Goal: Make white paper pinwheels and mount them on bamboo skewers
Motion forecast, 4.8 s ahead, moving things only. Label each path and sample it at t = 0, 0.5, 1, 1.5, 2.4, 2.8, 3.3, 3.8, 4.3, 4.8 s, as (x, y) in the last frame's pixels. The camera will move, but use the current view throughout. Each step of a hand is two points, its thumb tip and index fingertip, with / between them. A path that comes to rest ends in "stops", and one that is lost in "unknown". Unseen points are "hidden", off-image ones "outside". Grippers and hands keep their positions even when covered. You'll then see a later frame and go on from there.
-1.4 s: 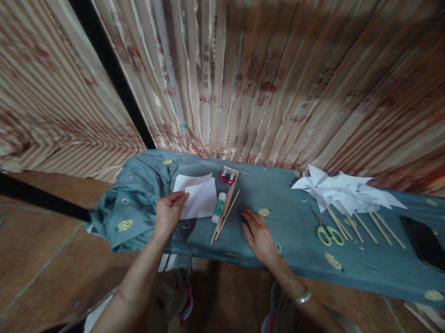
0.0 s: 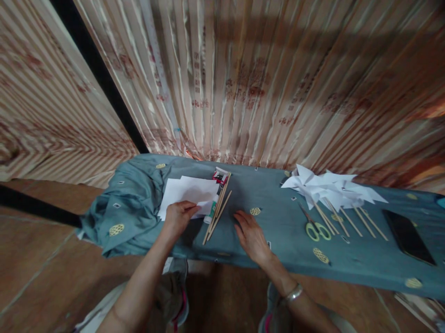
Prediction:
white square paper sheet: (193, 196) (224, 193) (266, 219) (261, 216) (255, 220) (252, 219) stops
left hand: (199, 207)/(198, 211) (199, 197)/(196, 197) (241, 208)/(237, 205) (264, 247)/(266, 231) (257, 254)/(267, 238) (255, 256)/(260, 236) (254, 253)/(256, 233) (254, 255)/(256, 233) (255, 259)/(256, 234) (255, 259)/(255, 235)
right hand: (237, 225)/(231, 216) (251, 215)/(242, 207) unknown

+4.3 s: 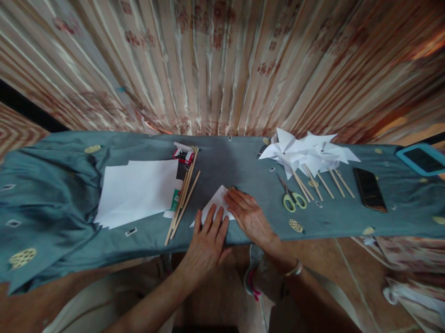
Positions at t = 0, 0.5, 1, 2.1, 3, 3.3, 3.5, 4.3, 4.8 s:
white square paper sheet: (220, 205) (220, 205) (219, 206) (217, 210) (217, 207) (218, 208) (219, 207) (221, 208) (242, 220)
left hand: (229, 244)/(229, 219) (230, 245)/(228, 220) (230, 248)/(228, 221) (194, 257)/(201, 231) (223, 246)/(226, 221) (224, 246)/(225, 220) (223, 245)/(225, 221) (224, 244)/(227, 222) (236, 248)/(241, 230)
right hand: (229, 209)/(222, 198) (229, 209)/(221, 198) (228, 210)/(221, 198) (225, 212)/(219, 200) (225, 213)/(220, 200) (229, 213)/(230, 193) (244, 210)/(248, 190) (254, 212)/(249, 199) (266, 245)/(257, 237)

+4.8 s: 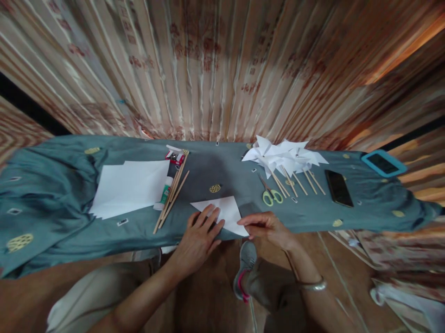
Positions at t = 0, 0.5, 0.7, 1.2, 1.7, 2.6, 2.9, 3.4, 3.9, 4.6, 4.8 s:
white square paper sheet: (224, 212) (216, 209) (212, 210) (211, 211) (209, 210) (208, 210) (208, 210) (208, 209) (207, 210) (211, 208) (212, 208)
left hand: (219, 237)/(224, 222) (220, 243)/(224, 225) (218, 243)/(220, 225) (205, 241)/(206, 219) (202, 242)/(203, 219) (197, 241)/(201, 220) (199, 242)/(201, 220) (199, 241)/(202, 220) (196, 235)/(199, 214) stops
right hand: (242, 230)/(237, 225) (223, 211)/(219, 212) (213, 208)/(209, 208) (208, 204)/(205, 206) (202, 205)/(199, 207) (199, 206)/(196, 208) (198, 206)/(196, 208) (198, 207)/(196, 207) (199, 209)/(198, 200) (210, 236)/(206, 219) (212, 239)/(208, 220)

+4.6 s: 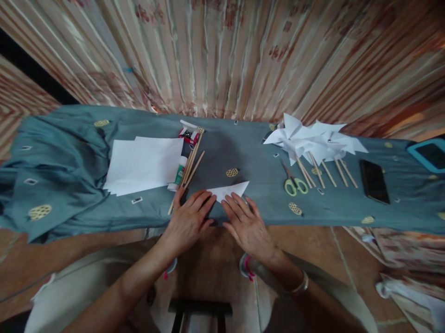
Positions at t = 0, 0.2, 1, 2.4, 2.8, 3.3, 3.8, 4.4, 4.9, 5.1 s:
left hand: (210, 216)/(217, 199) (211, 216)/(217, 199) (210, 216)/(216, 199) (208, 214)/(223, 203) (206, 216)/(222, 203) (209, 216)/(223, 203) (210, 216)/(223, 203) (212, 215)/(223, 202) (208, 215)/(210, 198) (217, 228)/(226, 215)
right hand: (225, 222)/(221, 204) (227, 225)/(223, 205) (230, 226)/(226, 208) (243, 201)/(241, 191) (236, 221)/(229, 209) (238, 223)/(230, 213) (233, 228)/(228, 215) (241, 209)/(231, 202) (236, 202)/(227, 193) (236, 201)/(228, 192)

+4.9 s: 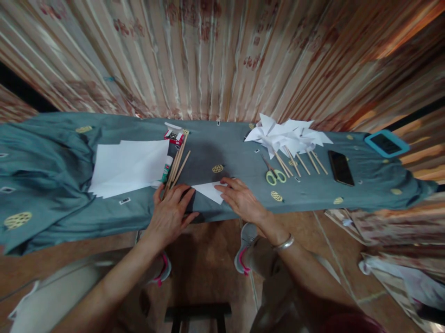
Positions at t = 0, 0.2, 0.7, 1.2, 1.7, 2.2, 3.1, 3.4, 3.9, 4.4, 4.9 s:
white square paper sheet: (213, 191) (213, 191) (214, 190) (214, 190) (213, 191) (214, 190) (215, 191) (215, 190) (214, 174) (210, 178) (215, 195)
left hand: (197, 210)/(198, 193) (206, 221)/(214, 208) (214, 219)/(219, 205) (214, 219)/(220, 206) (215, 224)/(223, 211) (211, 218)/(214, 197) (208, 216)/(212, 195) (205, 199)/(202, 176) (213, 186)/(206, 172) (207, 188)/(215, 187) (216, 217)/(222, 209)
right hand: (222, 195)/(214, 187) (223, 193)/(214, 187) (223, 194)/(214, 187) (221, 196)/(214, 188) (220, 199)/(214, 188) (219, 200)/(215, 187) (222, 206)/(221, 184) (222, 192)/(222, 175) (227, 181)/(228, 182) (227, 178)/(224, 188) (230, 189)/(230, 191)

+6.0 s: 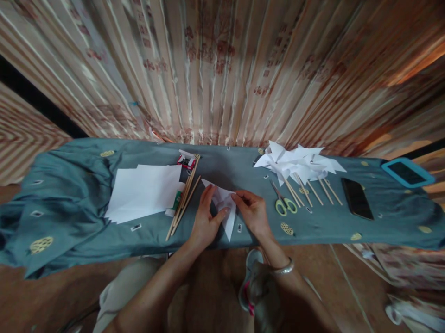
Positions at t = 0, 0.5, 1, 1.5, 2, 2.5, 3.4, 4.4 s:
white square paper sheet: (224, 204) (220, 210) (215, 218) (226, 212) (228, 210) (226, 210) (227, 198) (233, 191)
left hand: (224, 208)/(217, 187) (217, 203)/(208, 186) (211, 198)/(212, 189) (215, 211)/(213, 189) (216, 216)/(223, 204) (222, 232)/(225, 223) (214, 207)/(199, 184) (235, 209)/(224, 190)
right hand: (233, 196)/(229, 197) (220, 202)/(221, 205) (217, 204)/(221, 211) (247, 188)/(247, 198) (245, 190)/(243, 191) (243, 197)/(240, 189) (279, 207)/(280, 202) (254, 204)/(257, 192)

